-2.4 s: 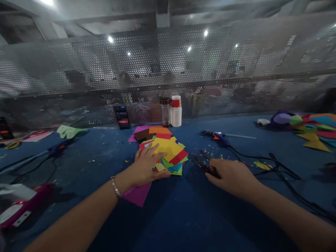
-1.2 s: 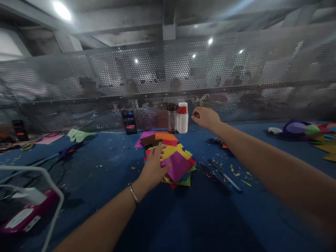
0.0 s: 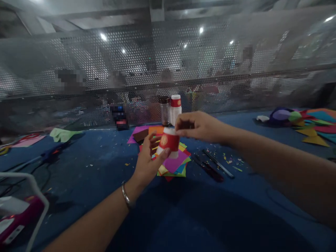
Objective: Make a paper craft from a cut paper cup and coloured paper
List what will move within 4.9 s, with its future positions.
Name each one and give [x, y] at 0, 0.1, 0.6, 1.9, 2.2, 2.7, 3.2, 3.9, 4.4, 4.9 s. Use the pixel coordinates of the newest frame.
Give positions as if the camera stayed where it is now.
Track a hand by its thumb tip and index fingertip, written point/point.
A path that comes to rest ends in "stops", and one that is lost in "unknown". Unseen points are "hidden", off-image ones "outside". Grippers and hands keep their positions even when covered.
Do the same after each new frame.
red and white paper cup: [170, 141] [173, 151] [171, 160] [183, 155] [179, 151] [178, 150] [179, 152] [179, 153] [180, 153] [187, 157]
black craft knife: [209, 169] [209, 169] [202, 162] [204, 153] [195, 160] [194, 172] stops
left hand: [171, 150]/[160, 134] [177, 153]/[169, 141] [174, 159]/[167, 147] [183, 165]/[175, 145] [177, 161]/[167, 145] [180, 163]/[167, 149] [181, 165]/[169, 150] [181, 165]/[171, 150] [181, 166]/[171, 156] [186, 170]/[175, 158]
right hand: [177, 132]/[178, 131] [178, 142]/[179, 142] [208, 169]/[209, 171] [197, 154]/[199, 158] [196, 158]/[197, 171] [188, 163]/[192, 180] [187, 163]/[188, 179] [186, 163]/[187, 180] [185, 163]/[188, 179] [185, 161]/[190, 179]

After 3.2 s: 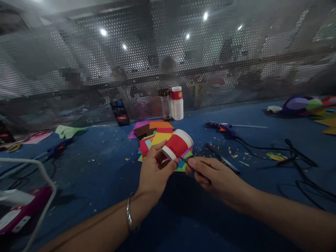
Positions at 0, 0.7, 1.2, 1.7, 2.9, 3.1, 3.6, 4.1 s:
red and white paper cup: [177, 145] [178, 147] [178, 146] [186, 150] stops
left hand: [180, 159]/[168, 144] [180, 160]/[170, 144] [180, 161]/[170, 150] [186, 164]/[174, 152] [186, 164]/[178, 156] [186, 163]/[177, 156] [184, 160]/[174, 150] [179, 152]/[182, 151]

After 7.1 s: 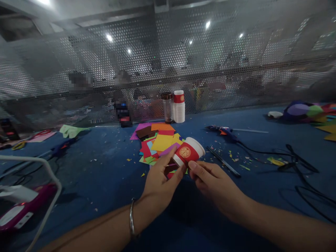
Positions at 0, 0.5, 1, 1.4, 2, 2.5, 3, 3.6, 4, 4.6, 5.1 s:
left hand: [187, 165]/[179, 146] [182, 159]/[179, 149] [185, 163]/[183, 148] [184, 160]/[182, 147] [184, 162]/[179, 148] [186, 167]/[178, 145] [182, 160]/[182, 150] [185, 166]/[178, 148] [181, 156]/[182, 159] [182, 157]/[181, 156] [175, 155]/[171, 148]

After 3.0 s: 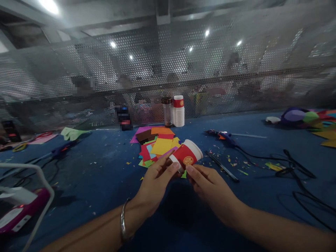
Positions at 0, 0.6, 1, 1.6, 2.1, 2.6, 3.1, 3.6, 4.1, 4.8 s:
left hand: [180, 163]/[181, 153] [183, 169]/[176, 151] [179, 159]/[181, 162] [180, 160]/[179, 160] [174, 158]/[170, 152] [183, 166]/[176, 156] [180, 163]/[178, 153] [179, 163]/[173, 148] [185, 170]/[177, 151] [177, 163]/[169, 146]

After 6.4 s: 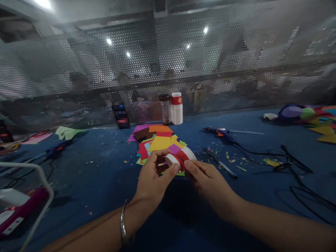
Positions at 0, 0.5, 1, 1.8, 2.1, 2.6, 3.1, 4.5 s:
red and white paper cup: [183, 157] [184, 157] [191, 161] [189, 167] [190, 166] [192, 168] [193, 167] [194, 165]
black craft knife: [184, 168] [183, 165] [182, 165] hidden hidden [200, 161] [199, 164] hidden
left hand: [180, 163]/[170, 153] [182, 166]/[172, 151] [184, 169]/[173, 151] [183, 169]/[172, 153] [181, 167]/[171, 150] [169, 162]/[172, 150] [173, 168]/[175, 154] [177, 169]/[176, 154]
right hand: [181, 160]/[191, 179] [183, 165]/[188, 180] [183, 167]/[190, 181] [188, 160]/[195, 177] [186, 162]/[192, 176] [192, 156]/[196, 169] [188, 162]/[194, 175] [197, 149]/[203, 163]

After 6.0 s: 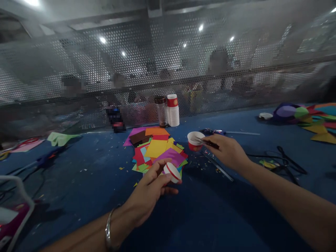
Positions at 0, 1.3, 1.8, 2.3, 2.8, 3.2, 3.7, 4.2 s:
black craft knife: [209, 143] [195, 167] [193, 176] stops
left hand: [174, 174]/[173, 163] [176, 174]/[172, 158] [177, 178]/[171, 158] [176, 180]/[173, 160] [175, 179]/[172, 159] [175, 181]/[175, 163] stops
right hand: [205, 144]/[199, 142] [184, 168]/[187, 172] [180, 178]/[188, 188] [181, 178]/[189, 190] stops

